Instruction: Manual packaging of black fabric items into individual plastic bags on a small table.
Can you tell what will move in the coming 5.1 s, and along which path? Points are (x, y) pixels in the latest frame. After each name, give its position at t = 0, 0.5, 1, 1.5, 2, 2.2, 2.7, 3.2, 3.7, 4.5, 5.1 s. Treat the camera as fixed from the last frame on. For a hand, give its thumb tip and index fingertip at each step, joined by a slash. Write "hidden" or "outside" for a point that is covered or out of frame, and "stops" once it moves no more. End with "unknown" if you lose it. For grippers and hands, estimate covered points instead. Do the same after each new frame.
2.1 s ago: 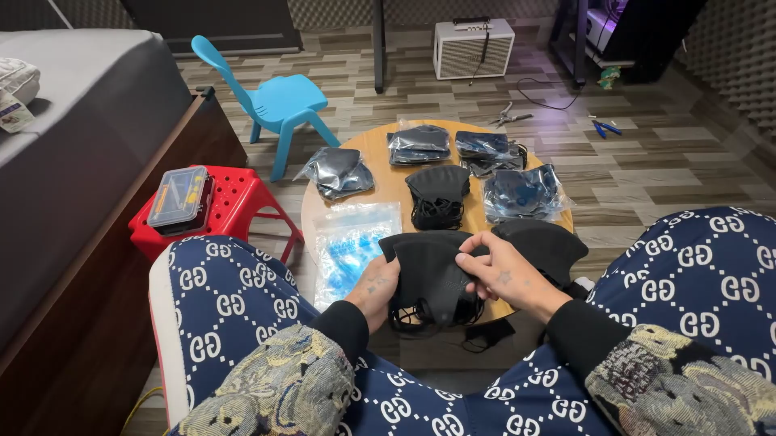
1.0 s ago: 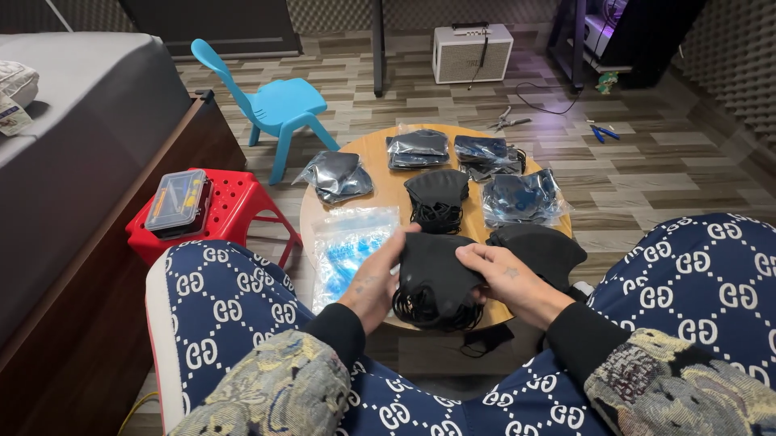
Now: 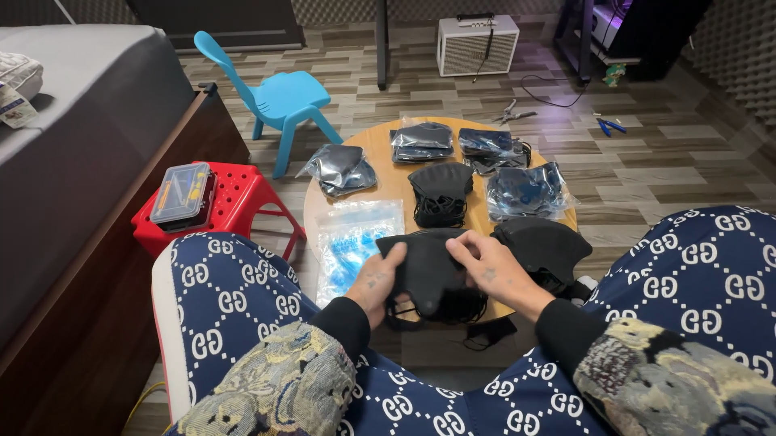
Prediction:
stack of black fabric masks: (424, 270) (414, 265) (412, 268) (408, 263) (433, 274) (435, 273) (440, 271) (440, 272) (411, 267) stops
black fabric mask: hidden (461, 253) (461, 246) (443, 265) (441, 269) hidden hidden hidden hidden hidden hidden
left hand: (411, 238)/(410, 256) (399, 241)/(405, 259) (397, 237)/(401, 254) (414, 233)/(412, 249) (424, 224)/(429, 252) (424, 221)/(427, 249) (401, 219)/(423, 217) (403, 223)/(424, 226) (395, 247)/(390, 262) (401, 251)/(397, 261) (401, 251)/(399, 261)
right hand: (448, 241)/(450, 254) (466, 269)/(482, 239) (479, 237)/(483, 230) (473, 246)/(464, 239) (460, 259)/(467, 257) (460, 259)/(467, 252) (466, 246)/(458, 264) (461, 247)/(452, 265) (463, 261)/(462, 264) (470, 270)/(486, 249) (476, 265)/(489, 250)

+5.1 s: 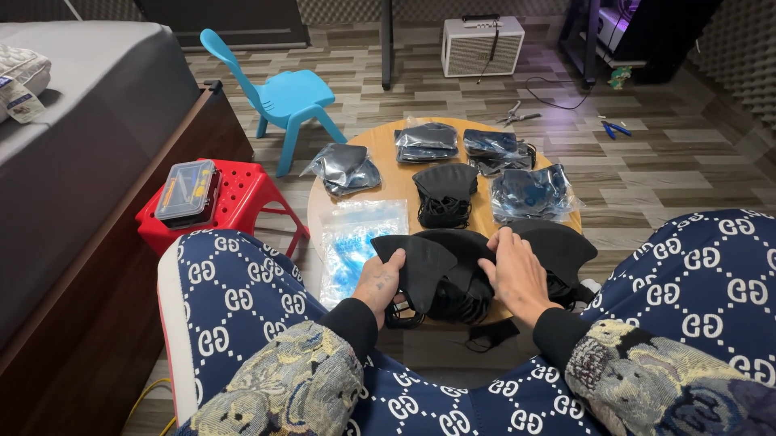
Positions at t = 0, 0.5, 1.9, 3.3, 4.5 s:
stack of black fabric masks: (416, 270) (415, 266) (439, 267) (445, 265) (418, 263)
black fabric mask: (464, 257) (465, 247) (445, 265) hidden hidden
left hand: (407, 248)/(403, 259) (405, 244)/(398, 257) (424, 221)/(425, 242) (444, 239)/(445, 253) (409, 238)/(405, 247)
right hand: (480, 264)/(494, 249) (492, 251)/(499, 242) (475, 252)/(472, 253) (460, 242)/(454, 255) (475, 261)/(490, 245)

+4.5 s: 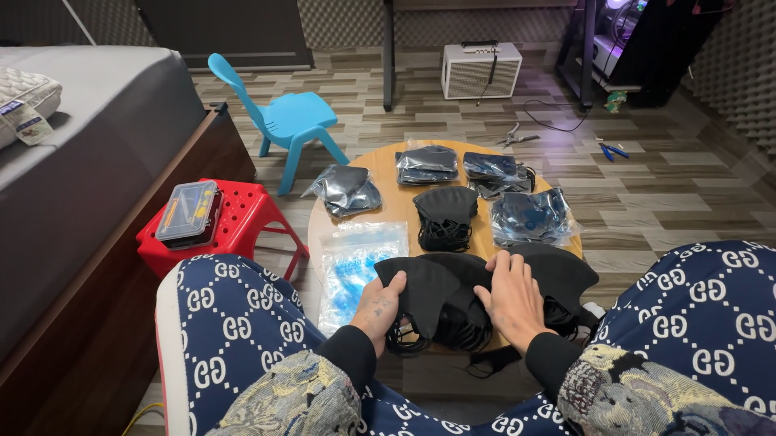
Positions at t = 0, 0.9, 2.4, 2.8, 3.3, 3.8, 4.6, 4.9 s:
stack of black fabric masks: (420, 293) (412, 284) (427, 272) (442, 286) (442, 289) (407, 286) (409, 284) (429, 298)
black fabric mask: (464, 279) (482, 268) (434, 266) hidden hidden hidden hidden hidden
black fabric mask: hidden hidden hidden hidden hidden (459, 282) (479, 266) (441, 294)
left hand: (410, 268)/(407, 275) (400, 259)/(390, 268) (416, 226)/(419, 247) (422, 240)/(431, 256) (398, 235)/(421, 235) (400, 264)/(393, 273) (400, 259)/(392, 267) (429, 264)/(421, 272)
right hand: (477, 290)/(492, 274) (521, 258)/(514, 252) (455, 235)/(448, 245) (460, 260)/(456, 271) (460, 263)/(452, 277) (466, 291)/(482, 263) (512, 243)/(506, 237) (465, 278)/(460, 273)

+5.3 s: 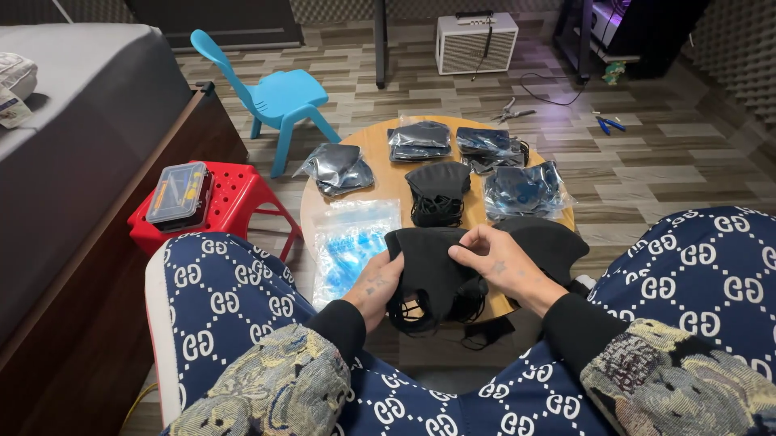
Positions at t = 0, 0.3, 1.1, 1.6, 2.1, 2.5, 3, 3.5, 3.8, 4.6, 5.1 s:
stack of black fabric masks: (426, 271) (428, 270) (434, 270) (412, 263) (400, 259) (404, 259) (400, 257) (429, 272) (432, 272) stops
black fabric mask: hidden hidden hidden hidden (452, 255) (458, 255) (450, 265) (435, 267) hidden hidden hidden
left hand: (425, 232)/(429, 250) (418, 231)/(420, 250) (395, 219)/(419, 221) (403, 239)/(395, 249) (396, 238)/(389, 244) (399, 238)/(390, 244) (399, 236)/(390, 245) (433, 245)/(433, 255) (418, 215)/(429, 246) (398, 222)/(420, 221) (435, 249)/(436, 254)
right hand: (451, 253)/(460, 251) (446, 245)/(454, 240) (446, 243)/(440, 262) (454, 243)/(455, 245) (467, 268)/(480, 238) (476, 246)/(484, 237) (475, 243)/(468, 239) (455, 252)/(462, 254) (454, 251)/(463, 251) (451, 241)/(444, 260) (446, 243)/(443, 254)

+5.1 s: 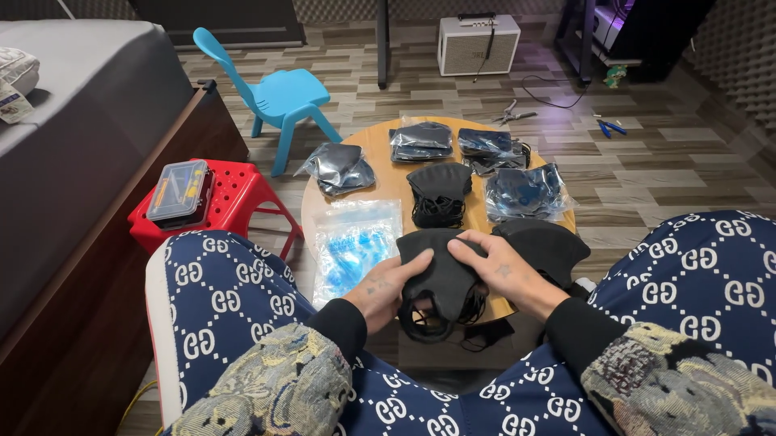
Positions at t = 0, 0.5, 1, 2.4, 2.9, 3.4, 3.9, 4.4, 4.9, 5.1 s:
stack of black fabric masks: (439, 272) (401, 260) (405, 264) (407, 258) (432, 274) (438, 275) (441, 273) (445, 280) (452, 257) (452, 256)
black fabric mask: hidden (454, 257) (454, 257) (436, 272) (437, 271) hidden hidden hidden hidden hidden
left hand: (438, 250)/(438, 255) (396, 241)/(385, 249) (402, 242)/(385, 250) (413, 238)/(398, 247) (429, 243)/(428, 256) (423, 240)/(427, 257) (400, 225)/(424, 224) (434, 257)/(424, 248) (374, 241)/(353, 242) (365, 255)/(335, 254)
right hand: (449, 245)/(445, 255) (465, 267)/(474, 248) (469, 264)/(486, 242) (467, 256)/(461, 246) (455, 259)/(463, 259) (446, 245)/(446, 261) (456, 244)/(444, 261) (450, 243)/(452, 252) (455, 243)/(457, 245) (453, 246)/(457, 246)

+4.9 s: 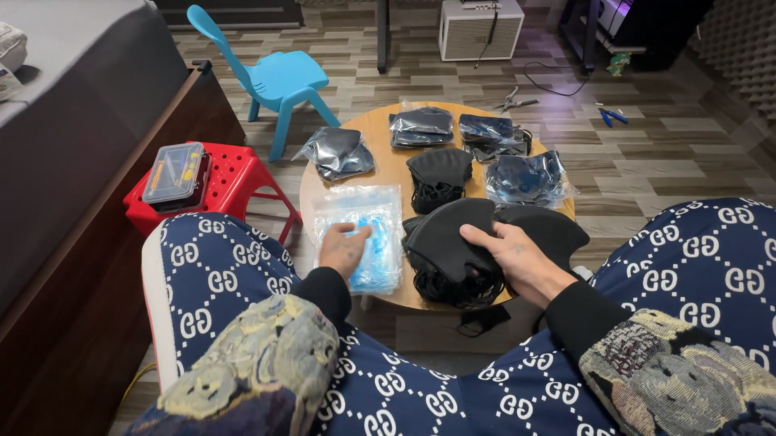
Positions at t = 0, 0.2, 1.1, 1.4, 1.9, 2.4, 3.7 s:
stack of black fabric masks: (452, 242) (452, 241) (455, 241) (456, 238) (479, 180) (477, 216) (448, 231)
clear plastic bag: (360, 239) (360, 239) (362, 237) (363, 236) (420, 230) (447, 241) (449, 227)
left hand: (373, 226)/(352, 227) (364, 241)/(333, 240) (327, 277)/(340, 246) (357, 223)/(343, 220) (402, 222)/(391, 220) (440, 225)/(427, 212) (437, 219)/(425, 221)
right hand: (456, 229)/(458, 231) (453, 231)/(457, 231) (454, 231)/(458, 231) (454, 228)/(457, 223) (474, 168)/(477, 168) (458, 218)/(469, 213) (434, 226)/(446, 236)

